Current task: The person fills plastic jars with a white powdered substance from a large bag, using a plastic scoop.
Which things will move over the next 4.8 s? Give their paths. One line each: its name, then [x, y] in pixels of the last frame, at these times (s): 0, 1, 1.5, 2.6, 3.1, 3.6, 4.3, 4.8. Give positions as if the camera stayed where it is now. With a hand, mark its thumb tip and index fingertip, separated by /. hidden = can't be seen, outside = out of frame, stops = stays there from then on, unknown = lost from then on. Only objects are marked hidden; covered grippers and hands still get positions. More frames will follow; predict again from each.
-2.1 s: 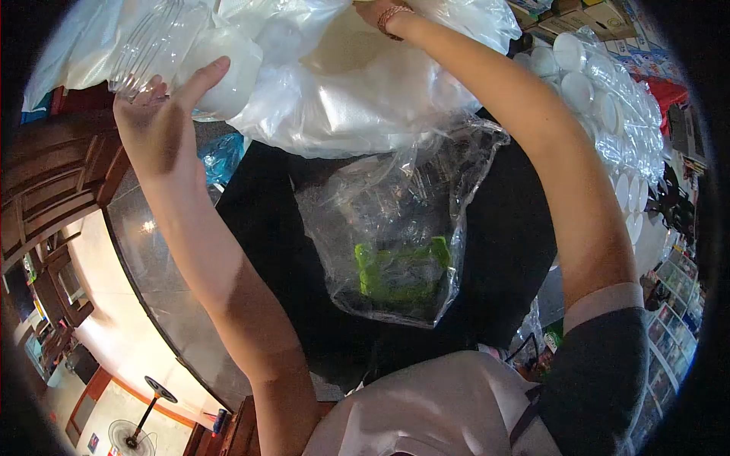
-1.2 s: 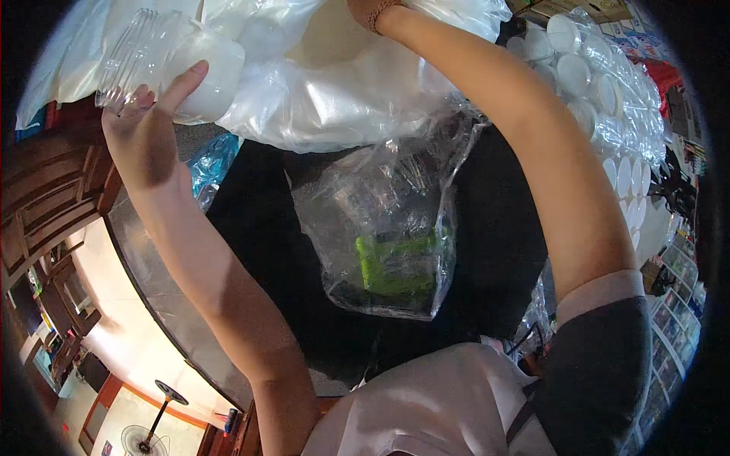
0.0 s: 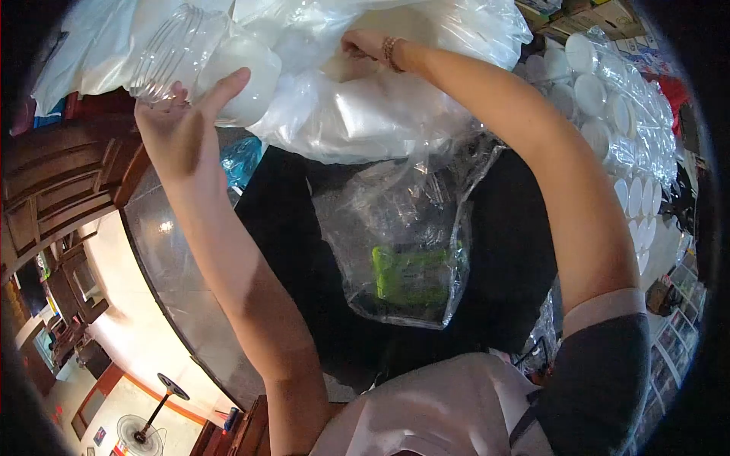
clear plastic jar: [209, 66] [259, 62] [337, 86] [360, 82] [363, 86] [364, 86] [374, 86] [379, 78]
translucent plastic scoop cup: [346, 66] [400, 53] [423, 33] [415, 33] [410, 35] [408, 38] [409, 45] [407, 46]
left hand: [256, 75]/[181, 54] [309, 82]/[189, 42] [347, 136]/[286, 52] [367, 136]/[314, 49] [366, 141]/[314, 52] [367, 139]/[315, 51] [371, 141]/[325, 53] [378, 136]/[320, 46]
right hand: [335, 43]/[343, 55] [451, 28]/[460, 39] [477, 12]/[480, 18] outside/[451, 6] outside/[444, 5] outside/[442, 9] outside/[440, 12] outside/[426, 11]

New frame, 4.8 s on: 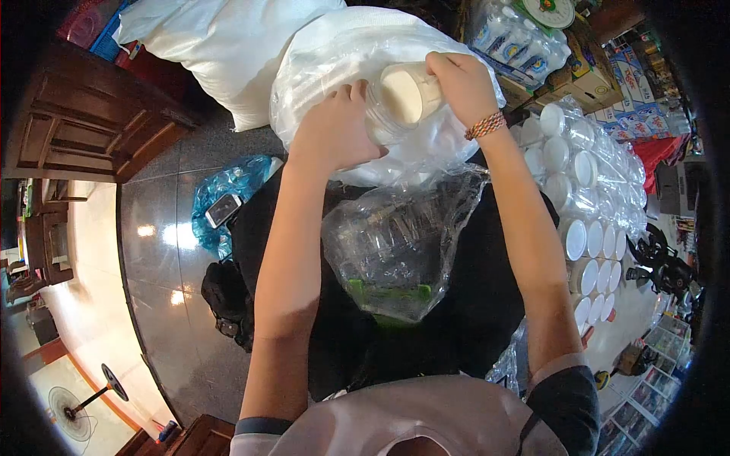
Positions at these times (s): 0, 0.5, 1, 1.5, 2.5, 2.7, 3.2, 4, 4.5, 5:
clear plastic jar: [390, 112] [395, 109] [406, 99] [409, 87] [402, 87] [396, 85] [392, 79] [372, 65] [360, 62] [363, 56]
translucent plastic scoop cup: [412, 92] [416, 90] [433, 74] [435, 45] [424, 27] [419, 21] [424, 9] [520, 13] [478, 20] [473, 26]
left hand: [381, 151]/[358, 83] [385, 148]/[358, 79] [409, 137]/[379, 62] [419, 126]/[372, 50] [423, 119]/[362, 46] [415, 116]/[354, 45] [414, 110]/[349, 43] [405, 98]/[323, 33] [396, 90]/[300, 35] [398, 88]/[293, 31]
right hand: [428, 59]/[428, 73] [432, 59]/[432, 70] [449, 56]/[448, 60] [440, 40]/[463, 43] [441, 39]/[464, 43] [433, 39]/[458, 44] [445, 30]/[471, 38] [564, 21]/[574, 51] [523, 25]/[530, 47] [522, 28]/[526, 46]

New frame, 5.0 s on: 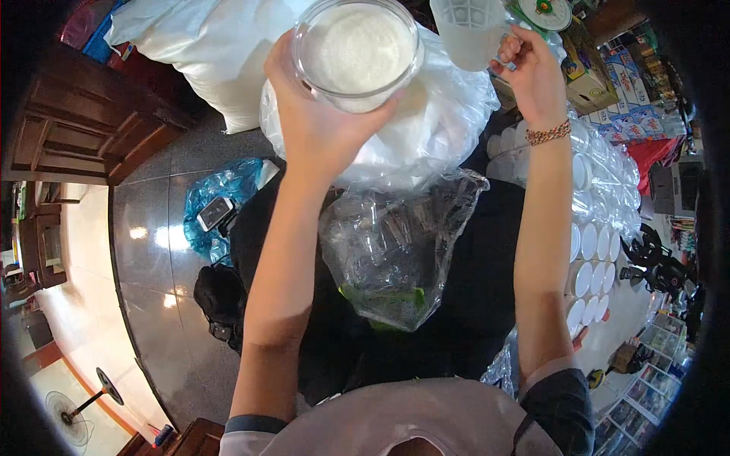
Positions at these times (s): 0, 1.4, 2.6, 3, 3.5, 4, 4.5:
clear plastic jar: [356, 59] outside [351, 68] [350, 73] [365, 75] [309, 54] [303, 60]
translucent plastic scoop cup: [469, 28] [470, 23] outside [402, 2] outside [409, 74] [377, 104]
right hand: [520, 30]/[523, 49] [510, 29]/[512, 46] [438, 65]/[449, 66] [427, 76]/[438, 72] [434, 57]/[445, 57] [454, 65]/[463, 77] [393, 115]/[395, 116]

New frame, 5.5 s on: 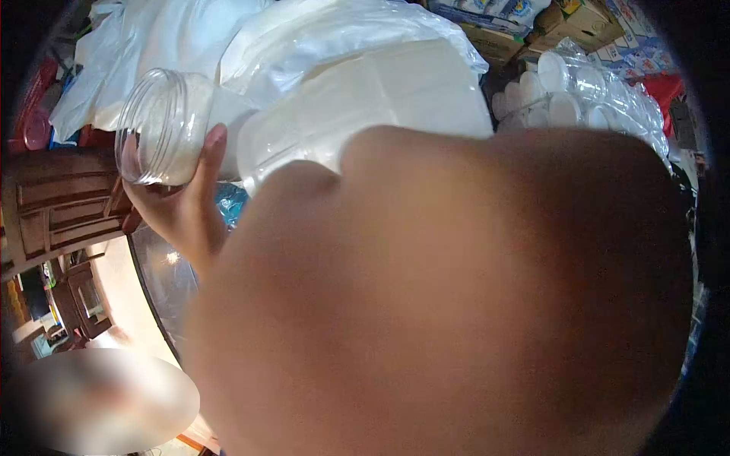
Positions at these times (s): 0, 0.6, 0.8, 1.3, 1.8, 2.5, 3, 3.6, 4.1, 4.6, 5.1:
clear plastic jar: [182, 129] [183, 127] [188, 122] [186, 126] [163, 130] hidden hidden [243, 137] [224, 135] [259, 155] [279, 293]
translucent plastic scoop cup: [365, 108] [354, 115] [354, 119] [330, 112] [319, 114] [311, 115] [346, 129] hidden hidden hidden hidden
white plastic jar lid: hidden hidden hidden hidden hidden hidden hidden [602, 88] [579, 42] [260, 111] [235, 208]
left hand: [231, 133]/[143, 130] [242, 135]/[145, 131] [399, 256]/[341, 210] [206, 129]/[138, 133] [150, 142]/[108, 132] unknown
right hand: [353, 254]/[355, 240] [333, 247]/[340, 230] [317, 220]/[319, 205] [266, 215]/[267, 197] [296, 145]/[294, 131] [332, 119]/[344, 103] [370, 128]/[367, 113] [588, 104]/[616, 81] [567, 45]/[583, 15] [290, 173]/[227, 73] [369, 281]/[195, 194]

